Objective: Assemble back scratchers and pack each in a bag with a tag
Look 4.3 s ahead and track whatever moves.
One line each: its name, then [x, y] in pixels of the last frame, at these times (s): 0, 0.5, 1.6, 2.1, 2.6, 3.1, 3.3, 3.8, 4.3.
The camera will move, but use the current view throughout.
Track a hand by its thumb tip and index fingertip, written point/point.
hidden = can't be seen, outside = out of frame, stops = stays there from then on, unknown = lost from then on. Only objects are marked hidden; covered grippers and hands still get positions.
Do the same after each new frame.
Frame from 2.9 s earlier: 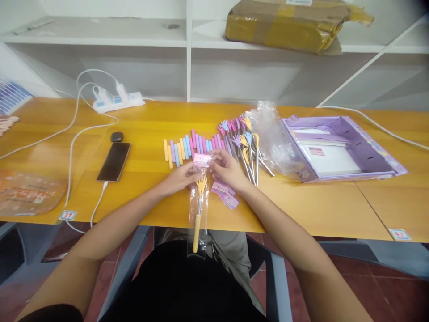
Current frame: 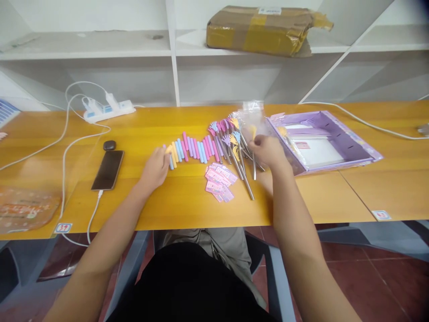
yellow handle grip: [168, 151] [187, 164] [184, 163] [184, 168] [182, 171] [180, 174] [179, 176] [181, 174] hidden
telescopic metal rod with yellow claw: [253, 150] [232, 141] [217, 149] [212, 156] [206, 162] [202, 167] [200, 170] [199, 169] [216, 182]
left hand: [168, 155]/[170, 158] [188, 166]/[193, 162] [183, 165]/[188, 159] [184, 169]/[189, 164] [186, 171]/[188, 169] [188, 174]/[189, 172] [188, 174]/[190, 173] [189, 171]/[187, 180] [173, 182]/[168, 186]
right hand: [253, 142]/[253, 147] [244, 133]/[242, 137] [243, 130]/[236, 138] [230, 139]/[231, 148] [216, 153]/[221, 159] [209, 161]/[215, 164] [207, 163]/[213, 164] [208, 165]/[207, 165] [252, 182]/[250, 187]

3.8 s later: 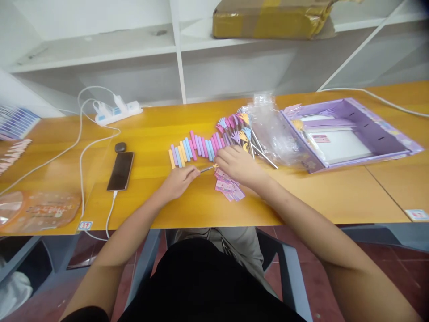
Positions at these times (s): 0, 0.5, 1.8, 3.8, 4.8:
yellow handle grip: [190, 174] hidden [184, 191] hidden hidden
telescopic metal rod with yellow claw: [208, 168] [226, 182] [242, 187] [242, 192] [210, 201]
left hand: [199, 171]/[197, 179] [183, 182]/[178, 186] [185, 196]/[176, 195] [139, 192]/[141, 197] [192, 200]/[191, 203]
right hand: [217, 164]/[217, 164] [265, 181]/[263, 186] [285, 180]/[288, 183] [336, 179]/[349, 189] [228, 197]/[222, 197]

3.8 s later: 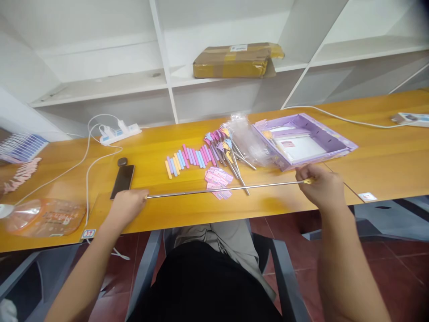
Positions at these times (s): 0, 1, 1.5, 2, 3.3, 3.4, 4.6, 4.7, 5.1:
telescopic metal rod with yellow claw: [227, 189] [202, 201] [217, 192] [218, 195] [209, 159] [211, 161] [197, 153] [200, 154] [205, 157]
clear plastic bag: hidden hidden hidden hidden hidden [241, 133] [207, 127] [193, 136] [170, 149]
left hand: [141, 196]/[142, 202] [187, 201]/[186, 204] [120, 184]/[115, 194] unknown
right hand: [297, 173]/[306, 179] [217, 195]/[212, 197] [301, 180]/[310, 190] [297, 184]/[308, 193] [231, 148]/[229, 144] [240, 145]/[237, 143] [218, 152]/[223, 149] [208, 161]/[214, 160] [201, 166]/[202, 168]

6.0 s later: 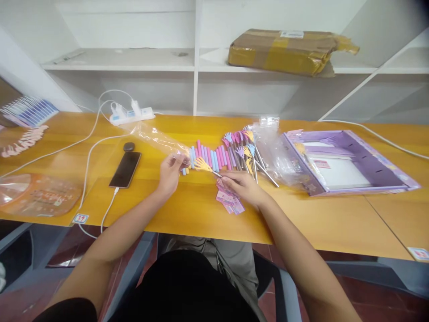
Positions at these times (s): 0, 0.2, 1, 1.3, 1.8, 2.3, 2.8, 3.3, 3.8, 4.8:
yellow handle grip: [229, 181] [229, 181] [222, 181] [219, 171] [212, 174] [203, 173] [200, 170] [200, 179] [205, 179] [203, 245]
telescopic metal rod with yellow claw: [213, 172] [212, 172] [204, 167] [195, 158] [188, 155] [178, 167] [184, 158] [187, 157] [192, 157] [205, 211]
clear plastic bag: [158, 140] [157, 138] [164, 139] [166, 147] [170, 145] [179, 167] [187, 163] [189, 161] [193, 160] [204, 218]
left hand: [185, 154]/[182, 162] [190, 157]/[187, 164] [193, 159]/[191, 163] [181, 150]/[181, 156] [194, 160]/[194, 163] [219, 190]/[216, 193] [200, 164]/[198, 170] [210, 176]/[205, 178] [217, 190]/[212, 189] [207, 174]/[202, 178]
right hand: [222, 178]/[220, 184] [221, 178]/[219, 185] [216, 180]/[213, 177] [228, 178]/[219, 169] [221, 192]/[217, 175] [213, 177]/[213, 177] [215, 193]/[212, 177] [213, 192]/[213, 192] [213, 185]/[215, 182] [226, 183]/[230, 177]

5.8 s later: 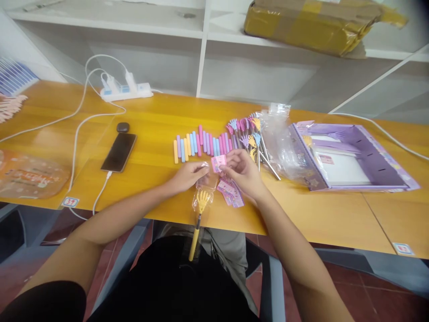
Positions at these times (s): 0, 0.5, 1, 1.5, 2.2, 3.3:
yellow handle grip: [194, 244] [193, 249] [193, 249] [193, 249] [192, 249] [202, 251]
telescopic metal rod with yellow claw: [200, 213] [199, 220] [199, 220] [197, 220] [197, 220] [207, 221]
clear plastic bag: [199, 219] [199, 222] [198, 222] [197, 221] [197, 221] [206, 226]
pink paper tag: [219, 164] [214, 168] [214, 169] [210, 171] [205, 182] [213, 182]
left hand: [212, 168]/[207, 177] [208, 165]/[209, 174] [210, 164]/[211, 173] [208, 163]/[210, 170] [208, 163]/[211, 171] [218, 191]/[215, 189]
right hand: [221, 166]/[229, 158] [217, 172]/[223, 158] [218, 173]/[228, 140] [218, 173]/[218, 146] [218, 178]/[213, 164] [217, 179]/[215, 172]

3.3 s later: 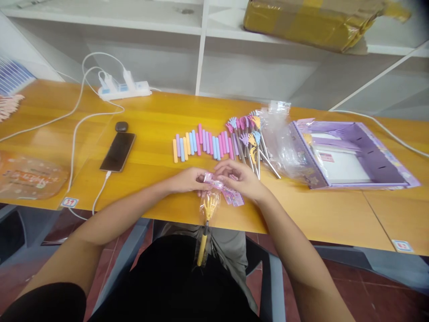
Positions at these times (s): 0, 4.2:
yellow handle grip: [202, 250] [367, 175]
telescopic metal rod with yellow claw: [207, 220] [356, 155]
clear plastic bag: [206, 225] [358, 159]
pink paper tag: [213, 182] [352, 128]
left hand: [218, 190]/[215, 188] [212, 168]/[209, 171]
right hand: [216, 178]/[214, 171] [363, 201]/[340, 228]

